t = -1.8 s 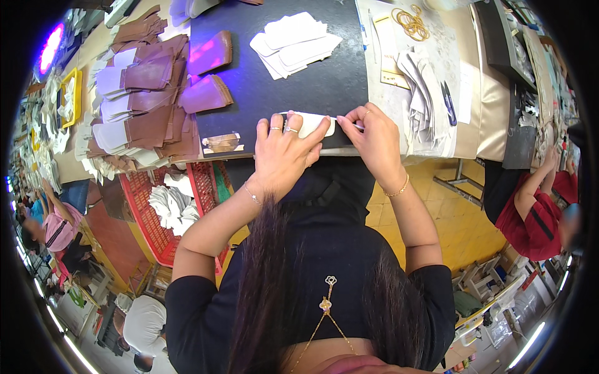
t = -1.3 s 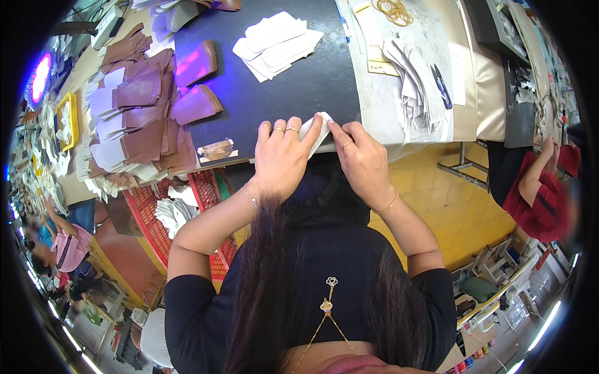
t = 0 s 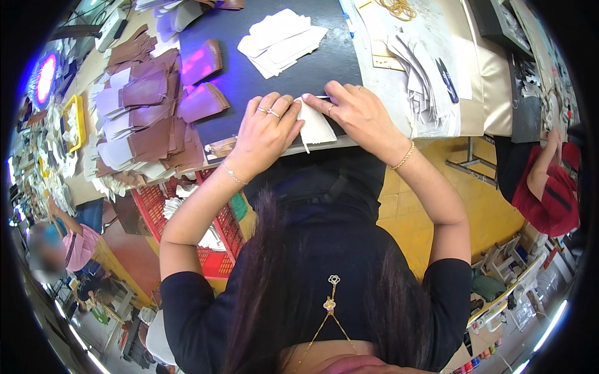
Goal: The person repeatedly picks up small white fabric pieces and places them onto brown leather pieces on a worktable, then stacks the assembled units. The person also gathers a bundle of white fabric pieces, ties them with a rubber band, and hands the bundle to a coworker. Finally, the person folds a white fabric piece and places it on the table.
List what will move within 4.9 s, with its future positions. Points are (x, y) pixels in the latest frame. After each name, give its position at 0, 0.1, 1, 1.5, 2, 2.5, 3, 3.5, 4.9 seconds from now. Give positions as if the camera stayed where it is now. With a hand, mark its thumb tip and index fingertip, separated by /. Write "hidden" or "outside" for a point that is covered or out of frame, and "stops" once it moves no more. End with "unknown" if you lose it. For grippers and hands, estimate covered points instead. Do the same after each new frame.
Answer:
white fabric piece: (315, 124) (313, 125) (314, 122) (314, 123) (300, 117) (303, 116) (296, 127) (300, 144) (370, 55)
dark thread snips: (447, 80) (447, 80) (447, 80) (447, 80) (447, 80) (447, 80) (443, 74) (374, 133) (372, 120)
thin white tape strip: (319, 96) (324, 96) (321, 113) (320, 113) (317, 115) (325, 121) (336, 127) (338, 131) (373, 130)
left hand: (299, 123)/(300, 104) (301, 125)/(303, 107) (306, 127)/(306, 112) (305, 127)/(309, 107) (291, 127)/(297, 106) (296, 129)/(305, 106) (295, 126)/(292, 115) (301, 136)/(297, 131) (284, 32)/(275, 12)
right hand: (338, 110)/(309, 94) (336, 107)/(313, 91) (334, 133)/(325, 114) (334, 135)/(321, 111) (334, 130)/(320, 115) (340, 141)/(327, 122) (444, 71)/(449, 72) (362, 123)/(365, 100) (363, 105)/(357, 96)

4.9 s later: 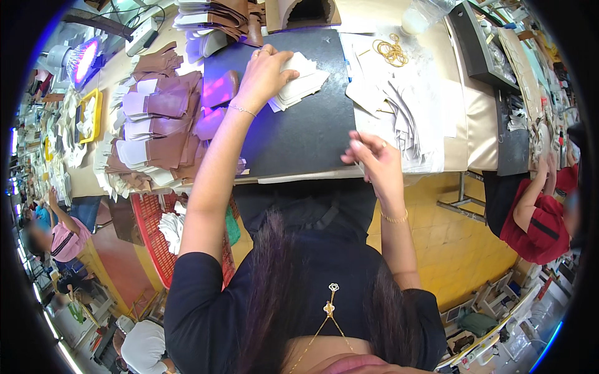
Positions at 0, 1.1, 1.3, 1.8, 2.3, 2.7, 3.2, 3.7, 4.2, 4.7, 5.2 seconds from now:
white fabric piece: (287, 71) (293, 149) (292, 146) (291, 145) (292, 147) (290, 147) (288, 146) (296, 151) (295, 151) (294, 150) (309, 159)
dark thread snips: (360, 154) (307, 133) (327, 103) (325, 129) (292, 148) (286, 150) (283, 152) (315, 171) (317, 176) (325, 162) (332, 149)
thin white tape strip: (361, 164) (319, 160) (319, 160) (316, 140) (289, 132) (286, 133) (286, 133) (308, 148) (309, 150) (309, 150) (323, 149)
left hand: (294, 72)/(288, 53) (305, 148)/(301, 133) (302, 145)/(303, 146) (295, 155)/(291, 142) (291, 162)/(287, 147) (292, 163)/(284, 148) (284, 166)/(276, 154) (288, 166)/(287, 141) (293, 167)/(292, 140) (295, 174)/(301, 148) (297, 172)/(310, 158)
right hand: (353, 141)/(350, 134) (297, 103)/(285, 106) (305, 105)/(304, 100) (303, 133)/(305, 131) (302, 144)/(295, 133) (299, 144)/(295, 135) (297, 146)/(295, 140) (329, 164)/(313, 147) (328, 168)/(314, 151) (330, 169)/(315, 152) (328, 158)/(327, 144)

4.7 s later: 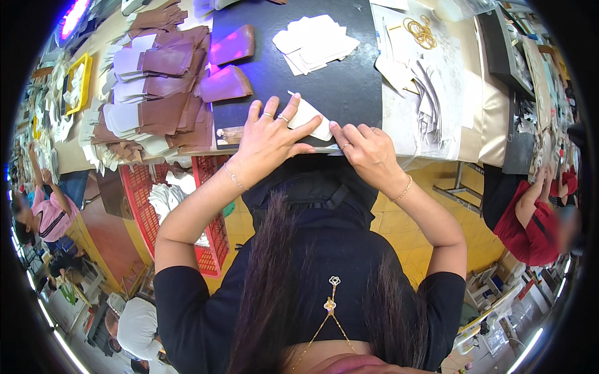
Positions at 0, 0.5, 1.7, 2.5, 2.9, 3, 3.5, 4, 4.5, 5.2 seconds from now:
white fabric piece: (311, 120) (328, 131) (320, 137) (320, 133) (320, 134) (319, 134) (314, 132) (315, 131) (316, 131) (309, 131)
dark thread snips: (349, 136) (356, 123) (340, 135) (340, 137) (331, 147) (331, 148) (320, 144) (340, 162) (350, 154) (326, 136)
thin white tape strip: (328, 121) (343, 121) (332, 117) (327, 118) (324, 120) (324, 120) (328, 126) (332, 131) (339, 140) (307, 112)
left hand: (309, 146)/(319, 118) (312, 144)/(328, 130) (315, 133)/(321, 115) (309, 134)/(314, 120) (305, 135)/(317, 119) (306, 134)/(319, 116) (303, 131)/(312, 114) (297, 135)/(314, 116) (304, 125)/(310, 105) (297, 127)/(301, 109)
right hand: (348, 144)/(334, 124) (348, 132)/(347, 116) (350, 132)/(338, 114) (340, 136)/(333, 120) (337, 144)/(331, 124) (337, 144)/(331, 124) (331, 139)/(323, 118) (350, 156)/(337, 133) (348, 159)/(346, 130) (335, 132)/(315, 110)

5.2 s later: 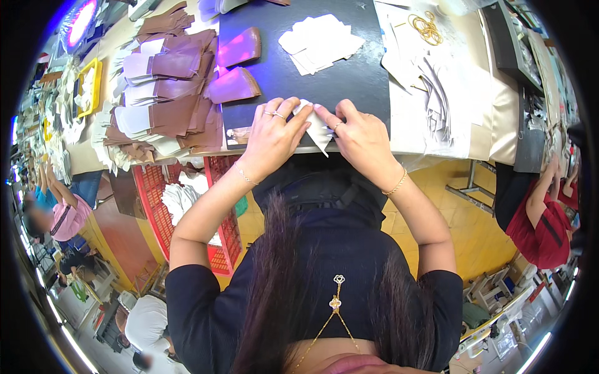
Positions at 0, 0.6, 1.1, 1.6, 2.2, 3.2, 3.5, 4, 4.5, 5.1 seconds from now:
white fabric piece: (316, 126) (317, 122) (313, 128) (326, 119) (401, 64) stops
white fabric piece: hidden hidden hidden hidden hidden hidden hidden hidden (327, 39) (332, 70)
dark thread snips: (334, 132) (365, 134) (347, 135) (374, 125) (450, 90) (439, 107) (485, 209) (446, 140) (476, 166) (452, 158)
thin white tape strip: (315, 108) (350, 132) (344, 125) (367, 117) (399, 107) (396, 168) (396, 157) (404, 131) (438, 162) (411, 157)
left hand: (306, 123)/(309, 105) (306, 119)/(304, 99) (302, 124)/(295, 110) (318, 115)/(309, 96) (410, 115)/(408, 119) (409, 167)/(401, 184) (411, 142)/(410, 153) (391, 130)/(388, 116) (335, 43)/(332, 29) (313, 68)/(308, 71)
right hand: (343, 128)/(323, 106) (360, 142)/(364, 116) (346, 142)/(352, 118) (370, 128)/(374, 108) (448, 87)/(439, 66) (426, 104)/(416, 118) (467, 198)/(479, 195) (418, 129)/(419, 123) (457, 156)/(452, 151) (426, 148)/(422, 142)

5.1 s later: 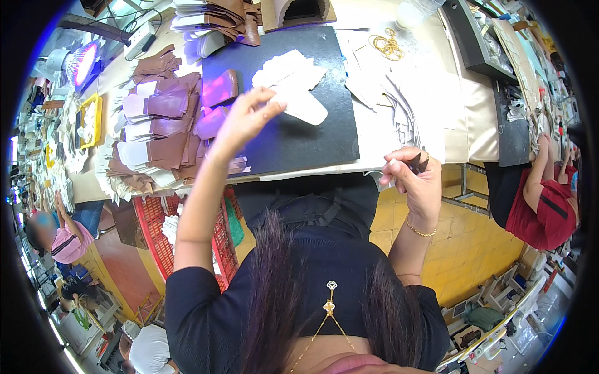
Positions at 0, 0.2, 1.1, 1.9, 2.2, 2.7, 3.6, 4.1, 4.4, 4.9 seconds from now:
white fabric piece: (299, 104) (303, 138) (305, 139) (307, 139) (308, 140) (308, 138) (317, 153) (317, 155) (322, 149) (323, 150)
dark thread snips: (416, 165) (386, 153) (309, 115) (346, 117) (345, 126) hidden hidden hidden (328, 130) (339, 140)
thin white tape strip: (376, 172) (355, 154) (326, 140) (323, 129) (324, 130) (325, 130) (329, 133) (330, 135) (315, 126) (322, 129)
left hand: (281, 104)/(279, 107) (293, 148)/(276, 164) (295, 153)/(294, 140) (294, 154)/(296, 135) (296, 154)/(298, 126) (300, 155)/(314, 129) (314, 150)/(322, 133) (313, 147)/(322, 132) (313, 154)/(305, 134) (308, 155)/(311, 138)
right hand: (389, 161)/(385, 157) (358, 152)/(354, 149) (301, 126)/(310, 130) (326, 126)/(338, 130) (328, 131)/(338, 131) (327, 129)/(337, 129) (350, 152)/(334, 135) (345, 156)/(333, 136) (330, 137)/(315, 127) (330, 135)/(328, 127)

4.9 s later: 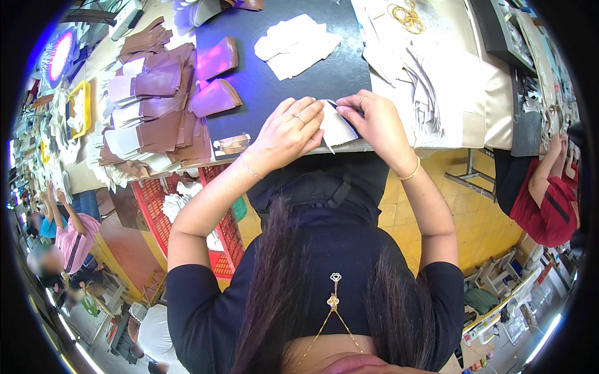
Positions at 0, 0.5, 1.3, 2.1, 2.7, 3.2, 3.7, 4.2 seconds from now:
white fabric piece: (336, 126) (332, 125) (317, 115) (318, 116) (311, 127) (309, 146) (316, 148) (327, 137)
dark thread snips: (354, 116) hidden hidden hidden (364, 118) (410, 136) (364, 143) (380, 122)
thin white tape strip: (334, 103) (334, 110) (332, 113) (344, 122) (341, 119) (354, 135) (354, 134) (362, 143)
left hand: (318, 131)/(323, 112) (319, 130)/(320, 113) (309, 124)/(316, 97) (311, 119)/(317, 99) (312, 127)/(304, 116) (314, 142)/(311, 135) (319, 144)/(318, 135) (334, 133)/(330, 123)
right hand: (344, 110)/(341, 100) (352, 128)/(336, 110) (356, 132)/(338, 115) (359, 126)/(350, 102) (344, 124)/(348, 108) (402, 135)/(407, 121) (359, 146)/(359, 119) (378, 124)/(376, 102)

